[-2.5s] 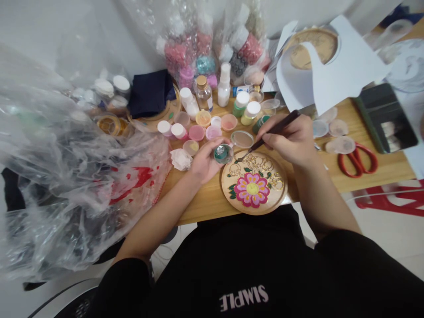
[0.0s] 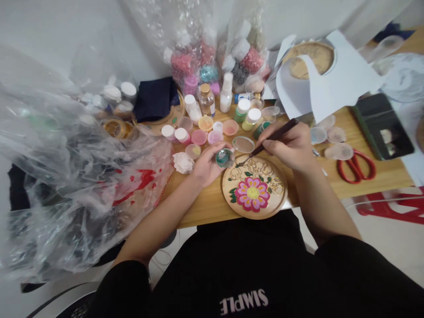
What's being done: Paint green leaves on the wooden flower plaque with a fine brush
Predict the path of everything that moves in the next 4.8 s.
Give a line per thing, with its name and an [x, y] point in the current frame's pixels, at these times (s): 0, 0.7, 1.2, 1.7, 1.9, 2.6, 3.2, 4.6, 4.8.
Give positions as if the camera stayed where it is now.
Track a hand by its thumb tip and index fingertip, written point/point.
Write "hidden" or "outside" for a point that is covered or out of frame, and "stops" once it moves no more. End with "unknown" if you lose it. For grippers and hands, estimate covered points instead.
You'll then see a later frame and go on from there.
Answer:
dark-handled painting tool: [268, 141] [269, 140] [268, 141] [268, 140] [268, 140] [269, 140] [267, 141] [280, 130] [286, 128]
right hand: [262, 143]/[259, 149] [261, 142]/[260, 147] [260, 143]/[260, 147] [260, 143]/[259, 149] [261, 143]/[259, 149] [259, 143]/[260, 148] [260, 144]/[259, 149] [273, 125]/[272, 130] [287, 108]/[283, 124]

